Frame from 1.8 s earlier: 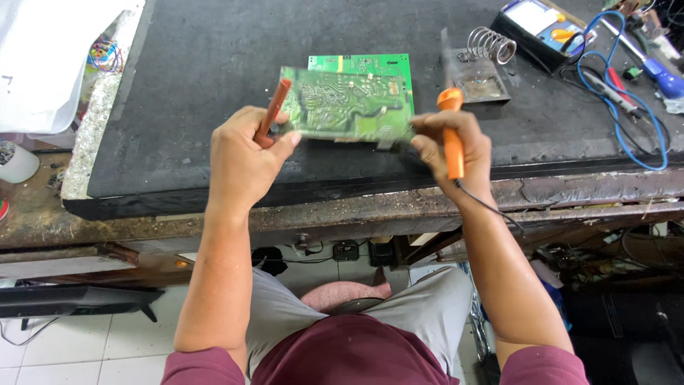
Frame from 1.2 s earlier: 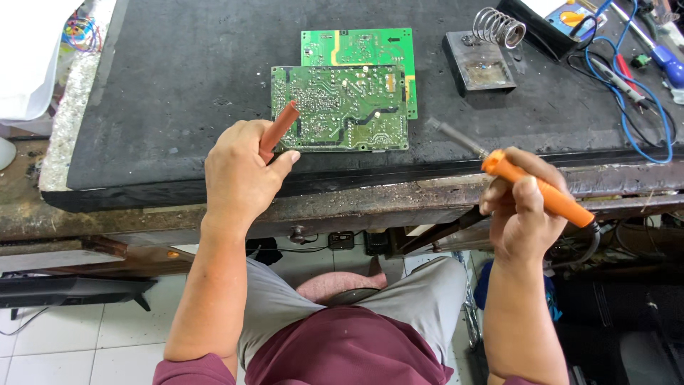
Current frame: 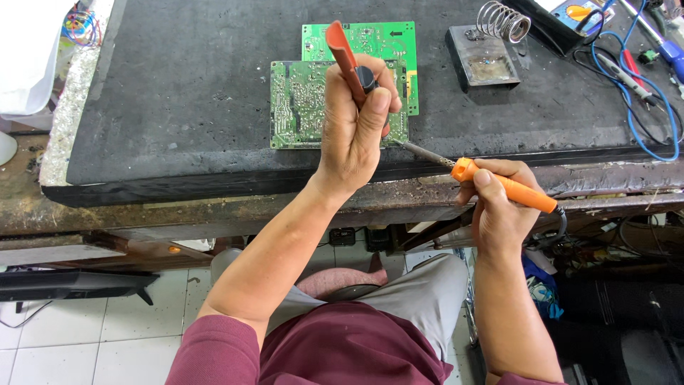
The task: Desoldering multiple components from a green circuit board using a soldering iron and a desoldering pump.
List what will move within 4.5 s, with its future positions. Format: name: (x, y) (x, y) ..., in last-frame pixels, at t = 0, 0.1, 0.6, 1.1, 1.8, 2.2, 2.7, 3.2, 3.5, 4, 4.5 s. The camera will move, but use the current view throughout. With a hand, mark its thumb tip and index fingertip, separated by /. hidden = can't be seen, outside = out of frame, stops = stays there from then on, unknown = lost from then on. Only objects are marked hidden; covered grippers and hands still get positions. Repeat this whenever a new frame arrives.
orange soldering iron: (467, 171) (467, 168) (471, 157) (465, 162) (445, 160) (423, 146) (423, 144) (417, 152) stops
red and black desoldering pump: (359, 79) (361, 81) (370, 83) (379, 92) (233, 108) (248, 128) (294, 131) (294, 131) (293, 132) (278, 123) (265, 94)
left hand: (382, 94)/(384, 81) (384, 96)/(388, 78) (393, 98)/(396, 81) (406, 105)/(407, 93) (157, 78)/(264, 125) (237, 87)/(277, 128) (314, 152)/(275, 106) (311, 152)/(274, 112) (313, 152)/(275, 111) (297, 158)/(271, 117) (281, 108)/(277, 91)
right hand: (480, 171)/(478, 169) (479, 170)/(478, 166) (481, 159)/(481, 153) (473, 167)/(477, 157) (455, 164)/(463, 158) (431, 144)/(437, 139) (432, 146)/(442, 136) (421, 160)/(434, 146) (428, 157)/(437, 147) (420, 160)/(433, 148) (427, 162)/(431, 152)

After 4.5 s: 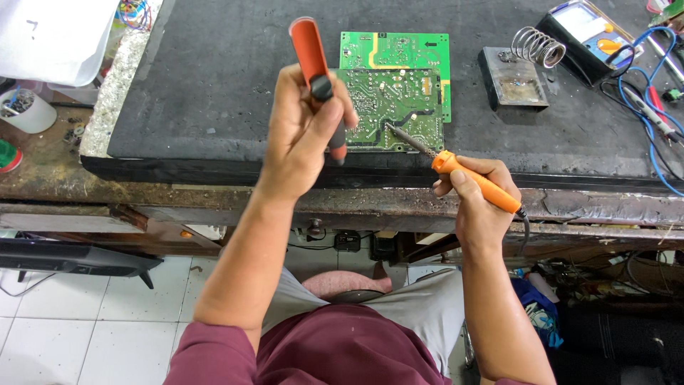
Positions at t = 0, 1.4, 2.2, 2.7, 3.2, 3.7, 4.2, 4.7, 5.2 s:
orange soldering iron: (446, 164) (442, 170) (459, 142) (461, 139) (457, 144) (492, 146) (485, 166) (454, 159) (451, 158)
red and black desoldering pump: (322, 89) (350, 61) (351, 64) (355, 59) (332, 55) (382, 51) (369, 169) (338, 121) (339, 63)
left hand: (335, 104)/(331, 88) (374, 71)/(372, 58) (376, 75)/(373, 61) (380, 72)/(378, 54) (351, 57)/(353, 51) (402, 80)/(404, 71) (359, 175)/(372, 212) (351, 123)/(364, 107) (359, 65)/(363, 58)
right hand: (456, 173)/(459, 164) (455, 177)/(456, 173) (471, 149)/(472, 140) (472, 143)/(471, 137) (469, 146)/(466, 145) (498, 150)/(502, 147) (493, 177)/(502, 163) (462, 164)/(469, 155) (460, 165)/(466, 157)

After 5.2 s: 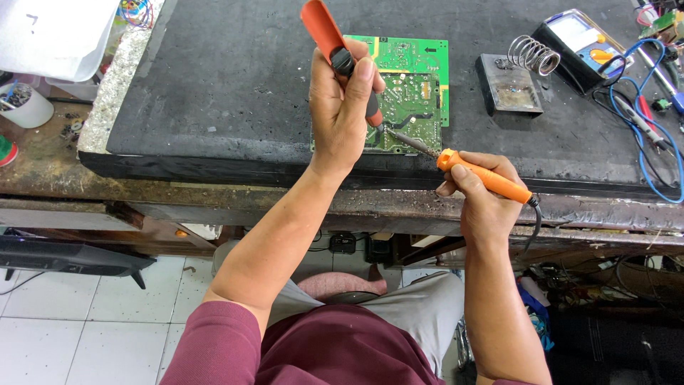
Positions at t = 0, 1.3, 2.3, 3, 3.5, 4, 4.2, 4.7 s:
orange soldering iron: (449, 160) (446, 159) (453, 132) (444, 166) (445, 163) (443, 164) (443, 166) (502, 183)
red and black desoldering pump: (343, 63) (350, 63) (351, 61) (350, 60) (350, 59) (340, 57) (345, 57) (381, 100)
left hand: (363, 66)/(366, 59) (372, 66)/(372, 61) (374, 65)/(373, 59) (372, 63)/(372, 58) (371, 65)/(373, 56) (357, 60)/(362, 55) (364, 61)/(368, 58) (404, 128)/(407, 131)
right hand: (457, 167)/(463, 159) (450, 172)/(460, 156) (461, 144)/(461, 122) (447, 176)/(457, 164) (448, 174)/(458, 162) (447, 175)/(455, 162) (446, 176)/(455, 163) (508, 197)/(520, 187)

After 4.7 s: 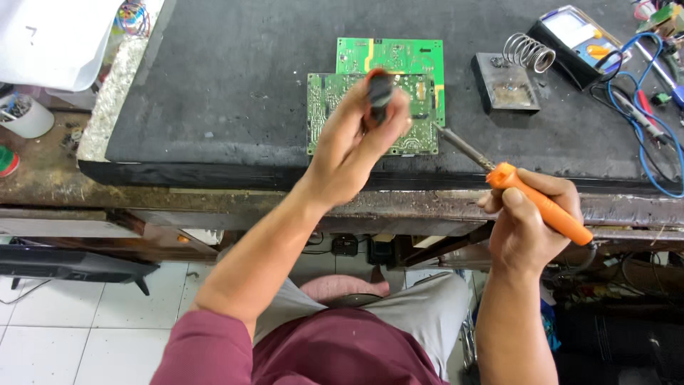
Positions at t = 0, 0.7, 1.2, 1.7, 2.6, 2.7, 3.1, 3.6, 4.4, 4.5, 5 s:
orange soldering iron: (503, 178) (449, 159) (441, 162) (435, 167) (481, 169) (479, 174) (451, 160) (446, 161) (443, 163) (441, 164) (434, 171)
red and black desoldering pump: (378, 94) (334, 129) (342, 55) (349, 54) (435, 87) (394, 91) (349, 119) (326, 80) (348, 59) stops
left hand: (402, 122)/(405, 125) (340, 137)/(362, 112) (365, 59)/(365, 45) (369, 57)/(371, 44) (433, 108)/(433, 106) (402, 119)/(404, 112) (341, 128)/(366, 154) (356, 89)/(354, 70) (372, 67)/(371, 55) stops
right hand: (510, 191)/(522, 181) (456, 165)/(464, 156) (447, 169)/(456, 162) (437, 173)/(448, 166) (487, 180)/(501, 172) (485, 183)/(497, 174) (459, 163)/(467, 154) (455, 164)/(463, 159) (449, 169)/(458, 162) (447, 172)/(457, 163) (437, 183)/(445, 172)

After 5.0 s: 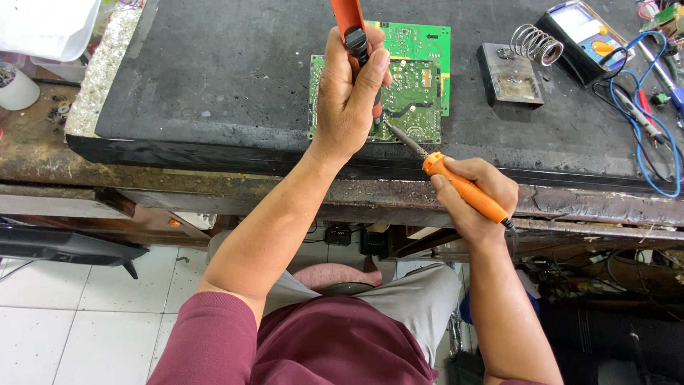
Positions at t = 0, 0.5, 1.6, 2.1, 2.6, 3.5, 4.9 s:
orange soldering iron: (435, 165) (444, 153) (445, 156) (443, 157) (452, 157) (452, 156) (447, 158)
red and black desoldering pump: (357, 45) (365, 45) (356, 45) (351, 31) (397, 47) (332, 98) (360, 48)
left hand: (381, 55)/(380, 44) (387, 57)/(386, 43) (377, 56)/(380, 45) (374, 37)/(377, 30) (417, 74)/(417, 65) (345, 107)/(363, 92) (381, 60)/(382, 45)
right hand: (438, 176)/(446, 166) (447, 166)/(458, 151) (451, 162)/(459, 154) (450, 163)/(459, 158) (459, 162)/(466, 156) (461, 158)/(469, 152) (452, 164)/(461, 157)

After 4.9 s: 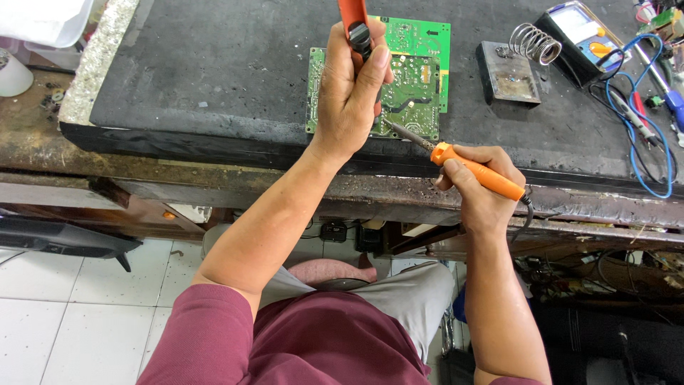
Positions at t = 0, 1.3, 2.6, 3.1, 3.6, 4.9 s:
orange soldering iron: (444, 155) (455, 118) (440, 160) (443, 155) (443, 156) (443, 161)
left hand: (381, 53)/(382, 38) (392, 55)/(394, 38) (382, 59)/(385, 39) (373, 41)/(375, 28) (375, 37)/(380, 31) (379, 59)/(378, 43)
right hand: (449, 161)/(457, 154) (459, 126)/(464, 111) (445, 167)/(455, 159) (448, 161)/(457, 156) (447, 164)/(457, 157) (448, 168)/(458, 161)

